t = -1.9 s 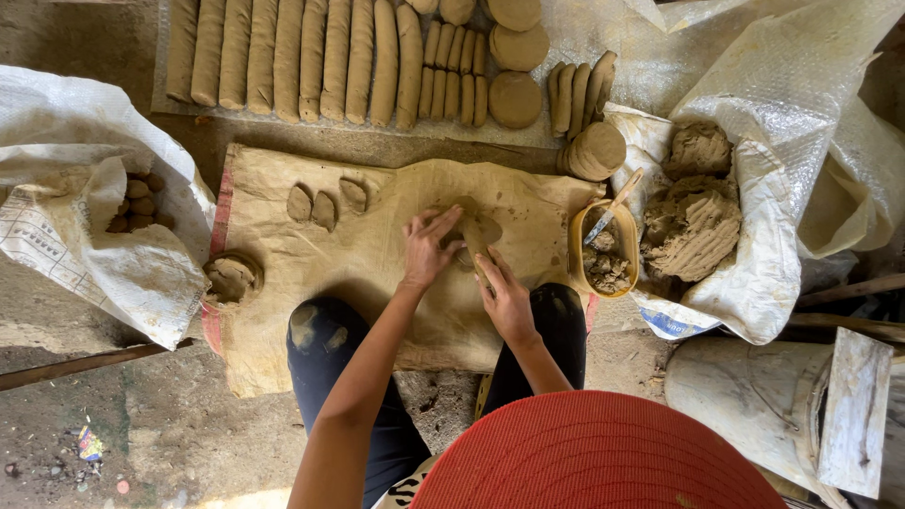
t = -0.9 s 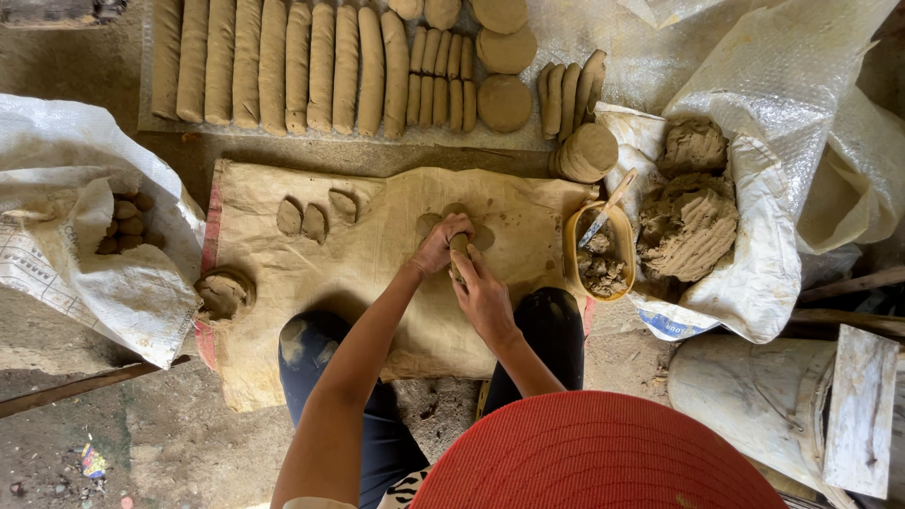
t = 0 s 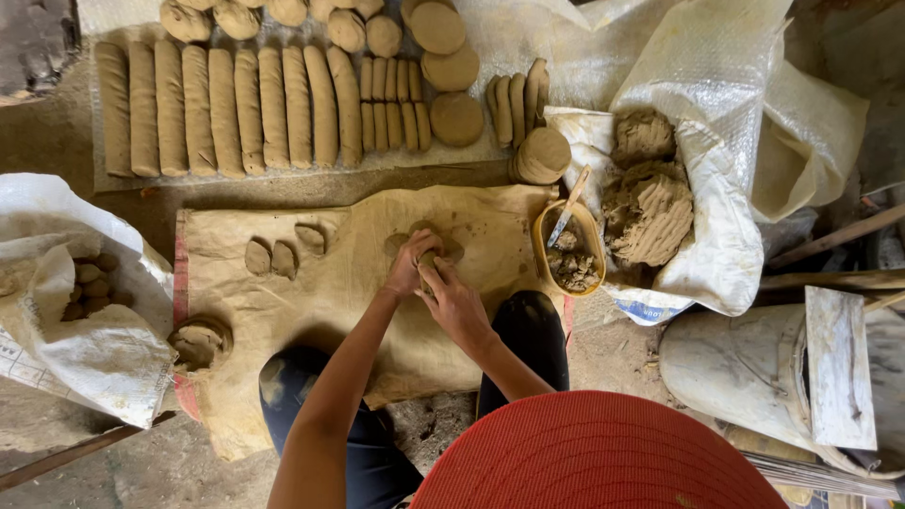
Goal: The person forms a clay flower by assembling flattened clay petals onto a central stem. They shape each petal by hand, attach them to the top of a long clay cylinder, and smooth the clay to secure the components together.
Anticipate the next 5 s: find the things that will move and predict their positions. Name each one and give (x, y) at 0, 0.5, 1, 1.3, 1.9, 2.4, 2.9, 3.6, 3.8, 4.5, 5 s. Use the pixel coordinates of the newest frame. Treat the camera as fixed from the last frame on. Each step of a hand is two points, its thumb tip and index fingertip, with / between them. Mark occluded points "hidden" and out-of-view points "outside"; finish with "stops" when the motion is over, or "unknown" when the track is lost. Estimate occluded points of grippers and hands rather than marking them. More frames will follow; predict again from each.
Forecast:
small clay coil: hidden hidden hidden hidden hidden (452, 381) hidden hidden hidden (474, 403) (458, 420)
left hand: (445, 264)/(437, 254) (448, 260)/(438, 254) (448, 266)/(437, 219) (417, 287)/(388, 226) (363, 341)/(317, 290) (421, 358)/(450, 341) (459, 464)/(451, 377) (431, 480)/(461, 370) (441, 467)/(473, 371) (465, 418)/(459, 377) (459, 439)/(463, 419)
right hand: (418, 295)/(424, 266) (416, 292)/(422, 261) (624, 194)/(627, 186) (631, 182)/(647, 171) (622, 175)/(650, 181) (460, 382)/(458, 369) (475, 494)/(491, 390) outside/(492, 444) (493, 487)/(512, 390) (483, 412)/(487, 384) (467, 417)/(463, 400)

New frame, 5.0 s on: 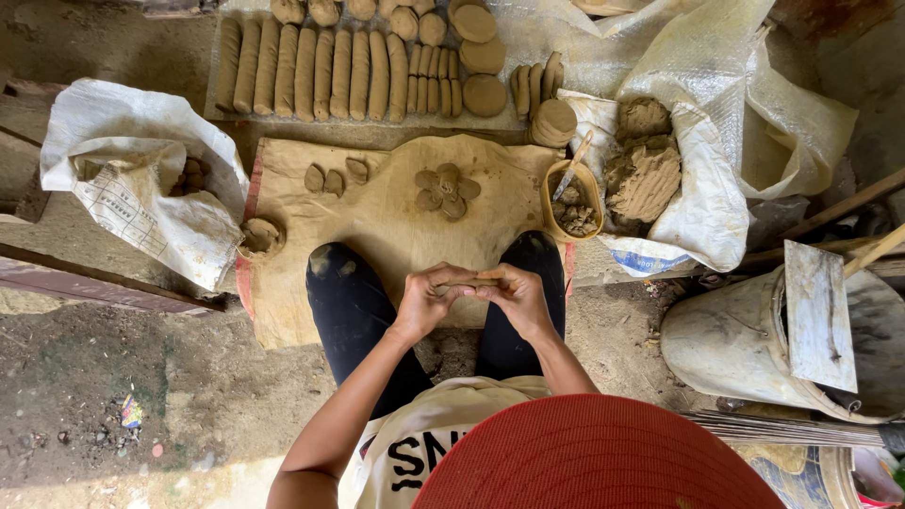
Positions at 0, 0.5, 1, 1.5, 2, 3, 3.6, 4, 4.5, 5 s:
small clay coil: (471, 283) (469, 278) (453, 260) (459, 197) (457, 193) (446, 183) hidden hidden hidden hidden
left hand: (470, 291)/(474, 274) (465, 287)/(468, 269) (454, 269)/(454, 256) (439, 196)/(433, 176) (442, 195)/(440, 178) (436, 202)/(435, 179) (432, 195)/(421, 169) (443, 199)/(435, 181) (439, 207)/(440, 182) (435, 212)/(448, 187)
right hand: (479, 288)/(476, 274) (478, 289)/(478, 274) (462, 263)/(463, 256) (455, 200)/(461, 196) (453, 198)/(460, 188) (456, 187)/(454, 179) (459, 198)/(459, 180) (460, 208)/(457, 180) (455, 205)/(450, 187) (607, 163)/(626, 147)

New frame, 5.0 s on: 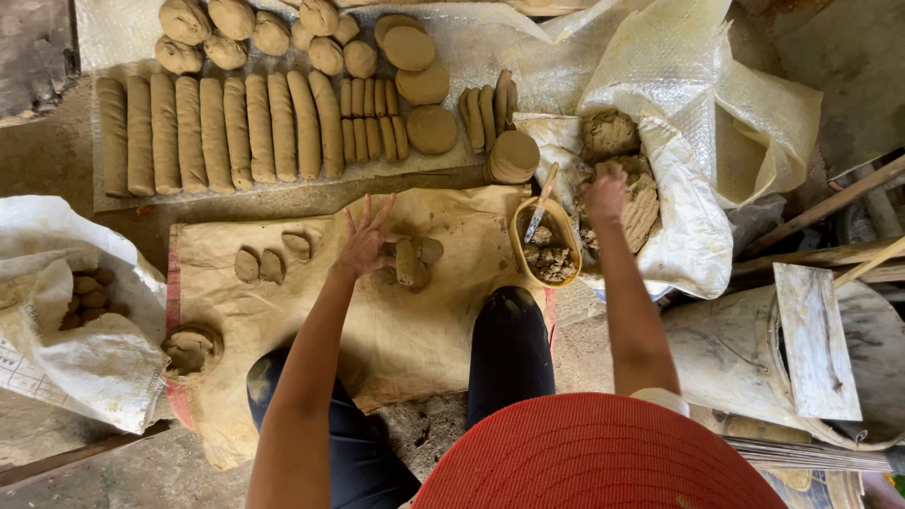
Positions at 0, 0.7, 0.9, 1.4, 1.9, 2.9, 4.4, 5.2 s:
small clay coil: hidden hidden (557, 210) (435, 378) (443, 381) (462, 386) (397, 242) (402, 242)
left hand: (395, 266)/(405, 236) (397, 264)/(403, 235) (386, 265)/(379, 222) (420, 362)/(442, 344) (431, 419)/(451, 353) (468, 398)/(466, 378) (401, 282)/(391, 238) (393, 273)/(395, 241)
right hand: (578, 186)/(597, 166) (598, 194)/(607, 183) (558, 227)/(568, 226) (432, 402)/(445, 377) (489, 431)/(489, 342) (480, 393)/(479, 365) (408, 243)/(400, 233) (425, 257)/(412, 241)

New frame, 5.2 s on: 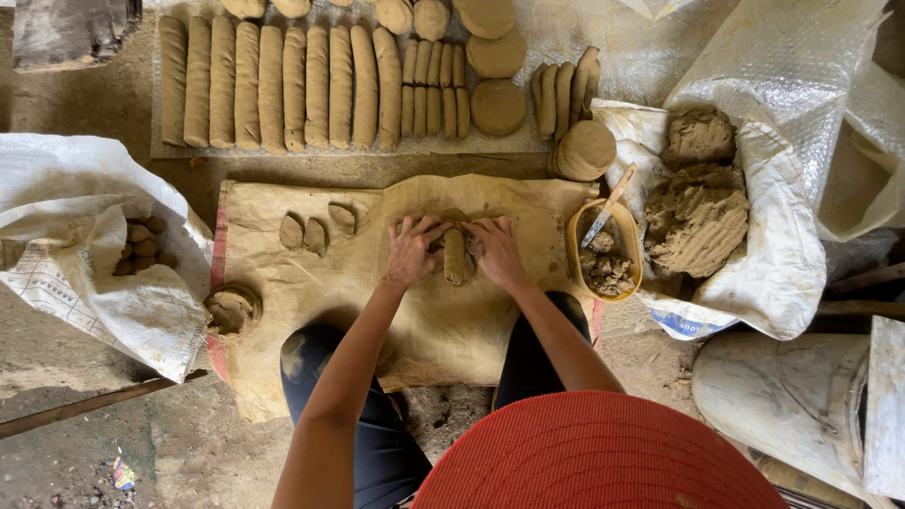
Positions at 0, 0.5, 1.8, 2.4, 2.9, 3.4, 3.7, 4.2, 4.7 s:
left hand: (442, 255)/(449, 223) (437, 251)/(447, 219) (445, 249)/(438, 232) (431, 268)/(438, 243) (446, 266)/(440, 233) (447, 265)/(447, 228) stops
right hand: (477, 243)/(466, 225) (473, 260)/(469, 231) (464, 263)/(463, 244) (464, 266)/(458, 254) (470, 260)/(466, 234) (470, 255)/(462, 229) (470, 252)/(462, 232) (466, 252)/(473, 227) (463, 264)/(464, 232)

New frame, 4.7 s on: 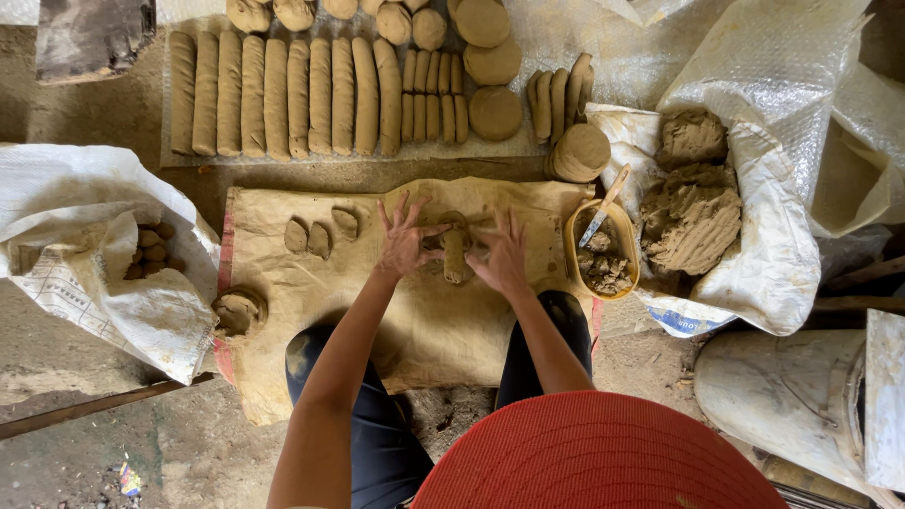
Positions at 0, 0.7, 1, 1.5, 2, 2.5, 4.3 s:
clay flower with stem: (454, 250) (454, 249) (459, 247) (457, 249) (453, 239) (465, 231) (496, 367)
left hand: (446, 260)/(446, 228) (441, 256)/(445, 230) (443, 255)/(447, 228) (425, 263)/(419, 231) (399, 295)/(392, 259) (405, 294)/(392, 259) (461, 349)/(461, 323)
right hand: (462, 266)/(463, 234) (451, 273)/(456, 245) (443, 275)/(457, 255) (478, 234)/(485, 231) (434, 239)/(448, 232) (478, 245)/(489, 215) unknown

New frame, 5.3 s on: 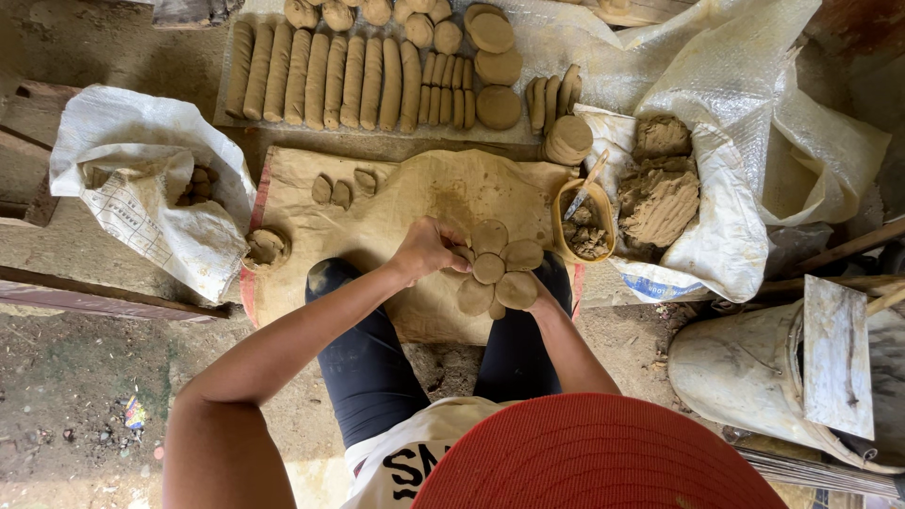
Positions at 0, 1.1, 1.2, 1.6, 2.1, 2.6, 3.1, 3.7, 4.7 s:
clay flower with stem: (488, 267) (486, 270) (488, 271) (489, 269) (498, 267) (492, 269) (491, 271) (498, 286) (497, 265)
left hand: (467, 271)/(465, 249) (469, 264)/(466, 254) (470, 268)/(467, 255) (466, 266)/(470, 252) (467, 258)/(467, 234) (472, 269)/(466, 242) (471, 270)/(467, 244) (477, 268)/(483, 233) (474, 260)/(476, 244)

